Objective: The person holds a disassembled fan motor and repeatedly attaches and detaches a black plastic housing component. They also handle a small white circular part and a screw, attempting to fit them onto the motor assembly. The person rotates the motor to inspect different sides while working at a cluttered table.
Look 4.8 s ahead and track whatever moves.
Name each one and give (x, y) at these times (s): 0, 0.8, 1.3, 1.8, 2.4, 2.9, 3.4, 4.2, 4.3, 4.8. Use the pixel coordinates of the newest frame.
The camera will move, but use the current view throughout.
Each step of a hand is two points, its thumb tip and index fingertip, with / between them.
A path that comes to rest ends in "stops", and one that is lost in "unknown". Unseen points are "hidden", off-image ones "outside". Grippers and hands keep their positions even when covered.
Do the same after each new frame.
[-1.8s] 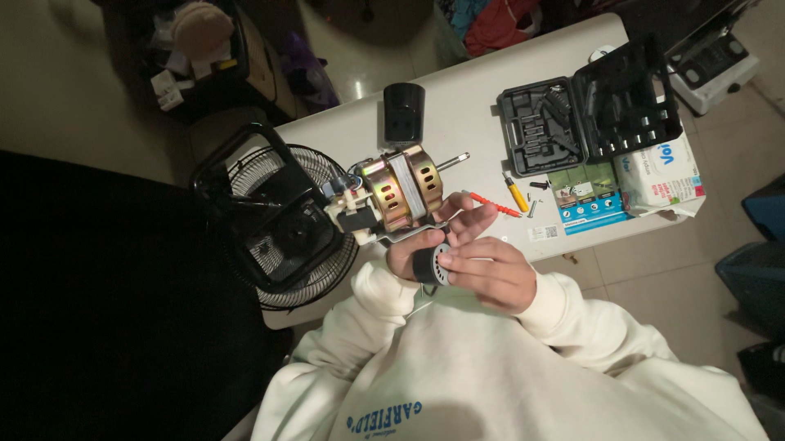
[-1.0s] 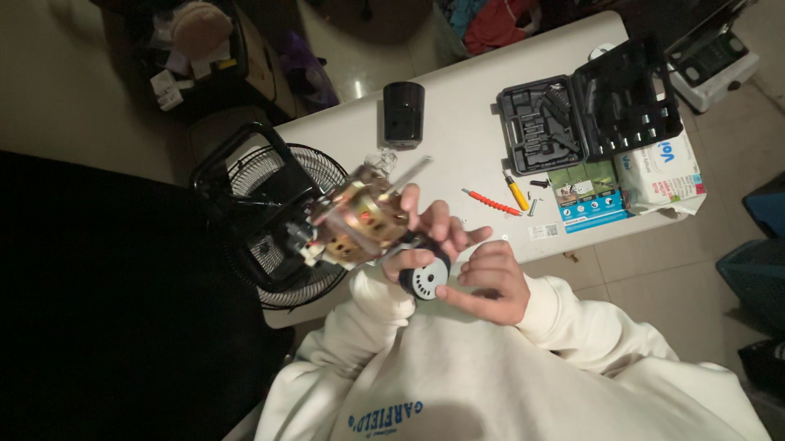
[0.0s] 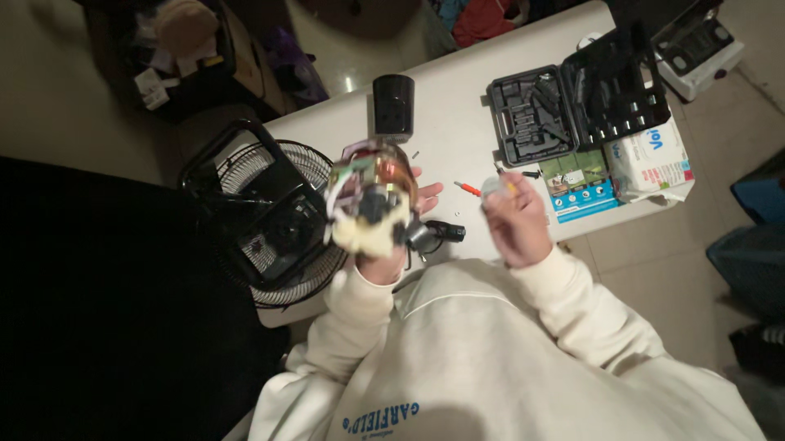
brass fan motor with black pivot housing: (372, 196) (373, 234) (374, 245) (387, 222) (341, 201) (317, 204) (324, 190) (283, 214) (282, 213) (322, 198)
white perforated disc: (493, 190) hidden hidden hidden (423, 251) (446, 245) (438, 207) hidden hidden hidden
left hand: (358, 200)/(398, 162) (347, 231)/(380, 204) (399, 289)/(362, 218) (365, 249)/(356, 187) (289, 232)/(327, 179) (277, 243)/(328, 179) (267, 232)/(311, 178) (241, 250)/(288, 193) (244, 251)/(290, 194) (283, 223)/(336, 169)
right hand: (495, 201)/(504, 180) (424, 286)/(426, 280) (418, 276)/(417, 273) (430, 254)/(423, 240) (443, 258)/(441, 254) (457, 237)/(456, 229) (441, 198)/(435, 194) (414, 172)/(408, 162) (408, 165)/(409, 160) (421, 231)/(422, 220)

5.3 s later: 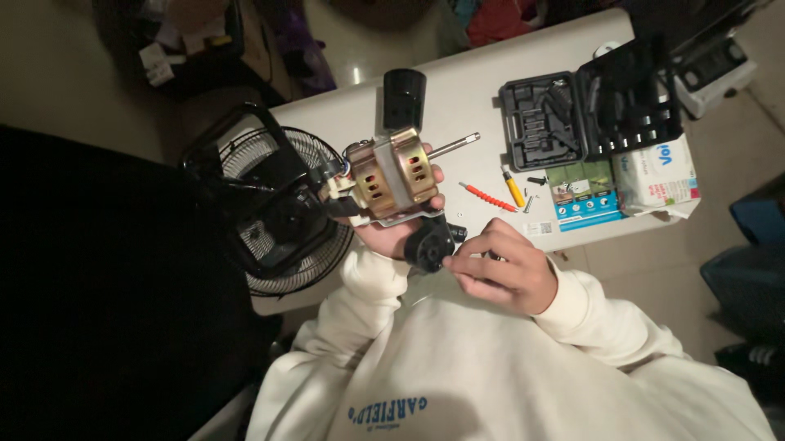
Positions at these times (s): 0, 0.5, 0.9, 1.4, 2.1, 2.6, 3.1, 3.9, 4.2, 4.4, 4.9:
brass fan motor with black pivot housing: (390, 176) (404, 169) (401, 155) (392, 153) (381, 172) (361, 165) (356, 171) (340, 184) (371, 180) (393, 180) (404, 179)
small dark screw: (443, 262) (467, 251) hidden hidden hidden hidden hidden hidden hidden hidden hidden
left hand: (334, 178)/(410, 143) (336, 179)/(397, 135) (362, 181)/(383, 143) (346, 174)/(381, 137) (349, 161)/(393, 141) (342, 172)/(385, 137) (327, 173)/(375, 138) (317, 183)/(365, 153) (342, 173)/(392, 149) (351, 177)/(408, 147) (349, 188)/(417, 147)
right hand: (458, 275)/(450, 263) (471, 259)/(480, 250) (468, 236)/(478, 213) (463, 230)/(469, 214) (553, 170)/(554, 165) (507, 231)/(509, 224) (482, 216)/(483, 210) (445, 192)/(451, 188) (449, 251)/(450, 241) (451, 254)/(450, 242) (458, 262)/(453, 254)

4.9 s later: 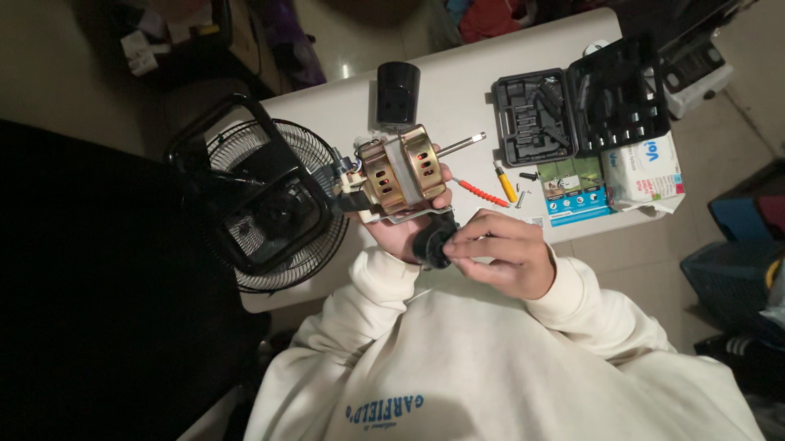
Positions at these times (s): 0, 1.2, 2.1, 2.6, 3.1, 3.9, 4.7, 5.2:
brass fan motor with black pivot housing: (400, 173) (397, 151) (393, 151) (430, 168) (439, 172) (442, 173) (443, 167) (447, 168)
white perforated disc: hidden hidden (463, 245) (461, 245) (460, 244) (471, 245) (491, 221) (472, 245)
left hand: (344, 182)/(413, 140) (355, 178)/(411, 130) (357, 183)/(417, 133) (388, 179)/(460, 158) (403, 183)/(472, 163) (395, 179)/(467, 159) stops
right hand: (456, 257)/(451, 249) (447, 214)/(432, 213) (438, 245)/(440, 240) (469, 248)/(471, 248) (474, 249)/(481, 246) (498, 264)/(470, 213) (506, 232)/(476, 209) (493, 262)/(465, 220)

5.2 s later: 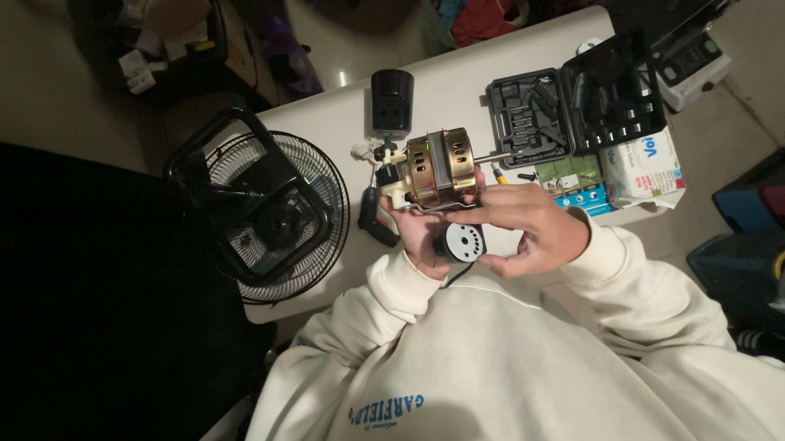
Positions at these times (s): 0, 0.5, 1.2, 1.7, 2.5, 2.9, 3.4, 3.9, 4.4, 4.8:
brass fan motor with black pivot housing: (437, 168) (440, 167) (437, 168) (412, 167) (396, 174) stops
white perforated disc: (464, 241) (469, 241) (495, 229) (487, 238) (446, 247) (439, 251) (439, 257) (440, 254) (445, 252) (450, 254)
left hand: (387, 175)/(455, 159) (389, 174)/(459, 157) (387, 182)/(455, 154) (388, 169)/(437, 141) (373, 168)/(438, 145) (370, 172)/(437, 149) (370, 176)/(439, 155) (361, 184)/(417, 145) (365, 174)/(424, 145) (368, 173)/(430, 151)
right hand: (486, 257)/(455, 217) (492, 263)/(458, 217) (503, 255)/(488, 201) (476, 266)/(503, 212) (436, 284)/(462, 225) (436, 288)/(458, 226) (452, 266)/(437, 235) (452, 270)/(437, 233) (454, 274)/(448, 230) (461, 272)/(448, 232)

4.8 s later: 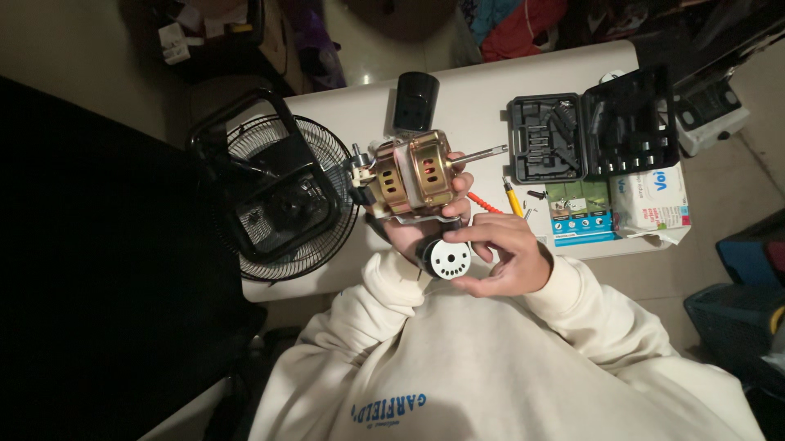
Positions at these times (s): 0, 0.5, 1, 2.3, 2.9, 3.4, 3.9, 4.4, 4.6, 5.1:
brass fan motor with black pivot housing: (410, 175) (416, 172) (421, 168) (419, 171) (426, 169) (444, 176) (425, 169) (427, 164) (430, 164) (418, 158)
white perforated disc: (450, 258) (483, 242) (462, 245) (452, 251) (460, 247) (460, 253) (447, 248) (451, 248) (455, 249) (444, 242)
left hand: (383, 167)/(446, 155) (372, 180)/(448, 152) (371, 190)/(454, 159) (371, 187)/(454, 157) (368, 181)/(432, 145) (382, 187)/(461, 162) (436, 220)/(460, 167) (442, 241)/(462, 183) (447, 234)/(463, 194) (436, 225)/(454, 190)
right hand: (458, 279)/(452, 236) (485, 261)/(482, 217) (475, 271)/(466, 224) (450, 280)/(451, 229) (454, 273)/(457, 225) (446, 268)/(451, 228) (438, 275)/(436, 222) (432, 279)/(438, 216) (430, 284)/(446, 222) (454, 261)/(441, 212)

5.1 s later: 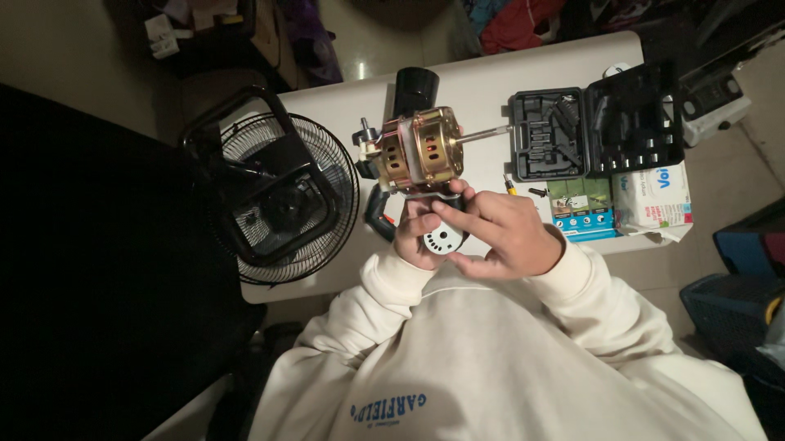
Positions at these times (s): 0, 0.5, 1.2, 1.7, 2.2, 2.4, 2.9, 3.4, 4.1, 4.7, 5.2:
white perforated disc: (443, 235) (443, 237) (443, 234) (438, 221) (441, 224) (442, 230) (441, 241) (451, 240) (479, 235) (456, 236) (471, 239)
left hand: (435, 219)/(452, 183) (433, 220)/(456, 181) (435, 221)/(456, 183) (435, 207)/(442, 165) (435, 211)/(442, 165) (437, 218)/(447, 168) (429, 219)/(431, 165) (425, 204)/(454, 176) (425, 194)/(448, 171) (438, 195)/(459, 173) (436, 191)/(454, 165)
right hand: (453, 254)/(439, 206) (452, 256)/(448, 209) (455, 257)/(446, 210) (457, 243)/(446, 238) (464, 251)/(451, 241) (466, 254)/(452, 246) (463, 264)/(452, 258) (457, 265)/(447, 218) (477, 253)/(473, 206) (470, 261)/(437, 223) (479, 263)/(469, 226)

